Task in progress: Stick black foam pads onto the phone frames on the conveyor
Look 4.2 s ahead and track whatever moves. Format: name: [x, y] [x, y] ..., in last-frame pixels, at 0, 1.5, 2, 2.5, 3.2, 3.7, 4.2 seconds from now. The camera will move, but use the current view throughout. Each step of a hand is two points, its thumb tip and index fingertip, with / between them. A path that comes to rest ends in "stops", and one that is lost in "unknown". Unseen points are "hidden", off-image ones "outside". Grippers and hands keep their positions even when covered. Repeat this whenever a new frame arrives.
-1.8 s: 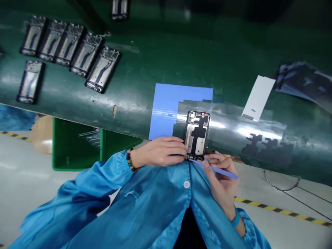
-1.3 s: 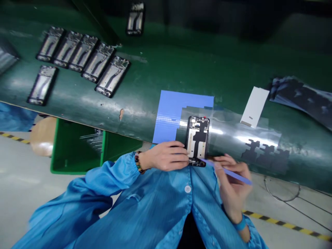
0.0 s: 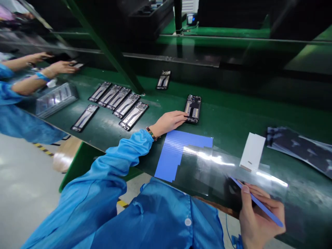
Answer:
blue tweezers: [257, 202] hidden hidden [261, 161] [233, 158] [225, 169] [303, 188]
black and silver phone frame: [164, 80] [164, 80] [176, 113] [192, 157] [198, 179] [198, 179] [196, 180]
left hand: [185, 121]/[187, 121] [184, 94]/[172, 85] [183, 67]/[181, 76] [198, 151]/[195, 133] [199, 165]/[201, 154] [197, 165]/[201, 160] [218, 176]/[216, 172]

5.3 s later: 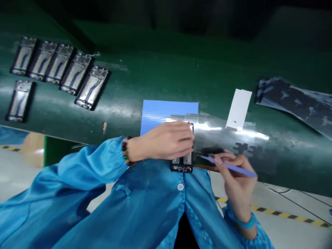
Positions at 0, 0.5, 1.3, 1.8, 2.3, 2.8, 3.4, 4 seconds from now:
blue tweezers: [230, 167] [202, 177] [232, 158] [271, 164] [251, 156] [226, 150] [218, 144] [239, 144]
black and silver phone frame: [183, 148] [185, 146] [188, 144] [186, 141] [187, 147] [190, 148] stops
black foam pad: [241, 151] [241, 151] [241, 151] [241, 151] [217, 140] [199, 139] [191, 138] [190, 138]
left hand: [193, 151]/[192, 151] [171, 171]/[174, 173] [179, 174]/[179, 170] [226, 188]/[224, 161] [184, 132]/[188, 125] [184, 134]/[189, 122] [184, 135]/[187, 122] [182, 142]/[192, 131]
right hand: [217, 158]/[228, 167] [189, 172]/[200, 180] [223, 152]/[232, 155] [260, 155]/[272, 165] [239, 146]/[251, 157] [216, 141]/[228, 153] [206, 137]/[217, 146] [228, 136]/[232, 140]

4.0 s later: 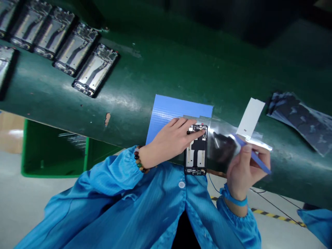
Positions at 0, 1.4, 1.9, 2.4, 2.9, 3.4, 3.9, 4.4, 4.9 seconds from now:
blue tweezers: [253, 154] hidden hidden [286, 147] [242, 118] [226, 121] [222, 141] [259, 146] [276, 146]
black and silver phone frame: [196, 149] hidden hidden hidden hidden hidden hidden hidden outside
black and silver phone frame: [95, 70] [95, 70] [99, 71] [111, 77] [183, 148] [192, 150] [192, 151] [191, 151] [189, 151]
left hand: [191, 144]/[203, 134] [177, 130]/[183, 120] [106, 94]/[93, 84] [120, 82]/[99, 62] [193, 139]/[199, 116] [194, 138]/[193, 127] [191, 137]/[195, 131] [188, 140]/[192, 140] [229, 142]/[234, 136]

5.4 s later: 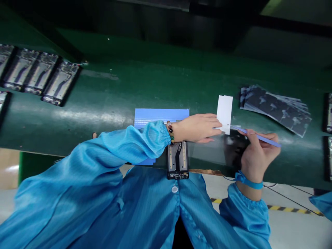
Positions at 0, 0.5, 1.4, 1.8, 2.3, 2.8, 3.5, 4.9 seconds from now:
blue tweezers: [258, 136] [202, 182] [199, 183] [198, 183] [225, 172] [277, 162] [275, 161] [202, 145]
black and silver phone frame: [178, 155] [180, 152] [180, 151] [180, 151] [180, 151] [177, 147] [177, 147] [181, 150]
black foam pad: hidden [236, 159] [236, 159] [236, 159] [236, 159] [236, 159] [235, 149] [175, 140]
left hand: [213, 140]/[217, 133] [170, 184]/[169, 182] [169, 179]/[170, 181] [169, 178]/[170, 180] [167, 176]/[170, 178] [225, 188]/[221, 165] [210, 166]/[209, 145] [172, 138]/[178, 131]
right hand: [247, 129]/[259, 139] [190, 178]/[198, 185] [187, 178]/[196, 184] [187, 178]/[195, 184] [213, 166]/[221, 170] [266, 156]/[275, 162] [259, 153]/[274, 162] [191, 138]/[200, 145]

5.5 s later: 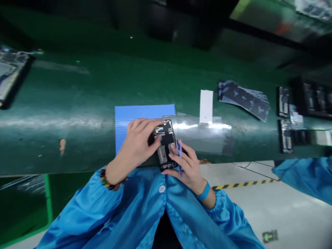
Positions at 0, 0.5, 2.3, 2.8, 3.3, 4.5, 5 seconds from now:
blue tweezers: [180, 158] [200, 153] hidden hidden [247, 108] [187, 112] [188, 112]
black and silver phone frame: [166, 145] [180, 139] hidden hidden hidden hidden hidden
black and silver phone frame: hidden hidden outside outside [57, 140] [171, 151] [170, 151]
black foam pad: [166, 136] [183, 130] hidden hidden hidden hidden hidden
left hand: [158, 134]/[164, 123] [175, 127]/[170, 120] outside unknown
right hand: [167, 170]/[166, 160] [180, 160]/[197, 143] unknown

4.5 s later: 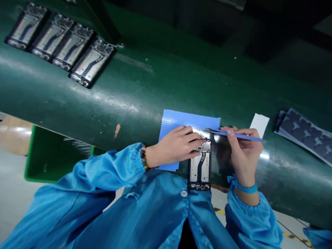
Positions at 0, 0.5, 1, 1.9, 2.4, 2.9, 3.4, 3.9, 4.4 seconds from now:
blue tweezers: [236, 135] [236, 135] [228, 154] [285, 160] [272, 180] [219, 196] [228, 195] [302, 200] [309, 199]
black and silver phone frame: [200, 165] [199, 164] [197, 163] [194, 162] [197, 162] [198, 161] [196, 162] [206, 159] [206, 159]
left hand: [200, 153]/[202, 142] [199, 152]/[202, 142] [198, 150]/[200, 142] [238, 164]/[240, 149] [211, 170]/[210, 161] [187, 186]/[186, 184] [186, 185]/[185, 185] [230, 207]/[232, 191] [249, 213]/[254, 189]
right hand: [228, 131]/[235, 134] [230, 131]/[238, 138] [221, 147]/[228, 155] [273, 152]/[285, 161] [257, 172]/[272, 182] [206, 190]/[216, 197] [219, 187]/[230, 194] [290, 191]/[300, 201] [305, 192]/[313, 205]

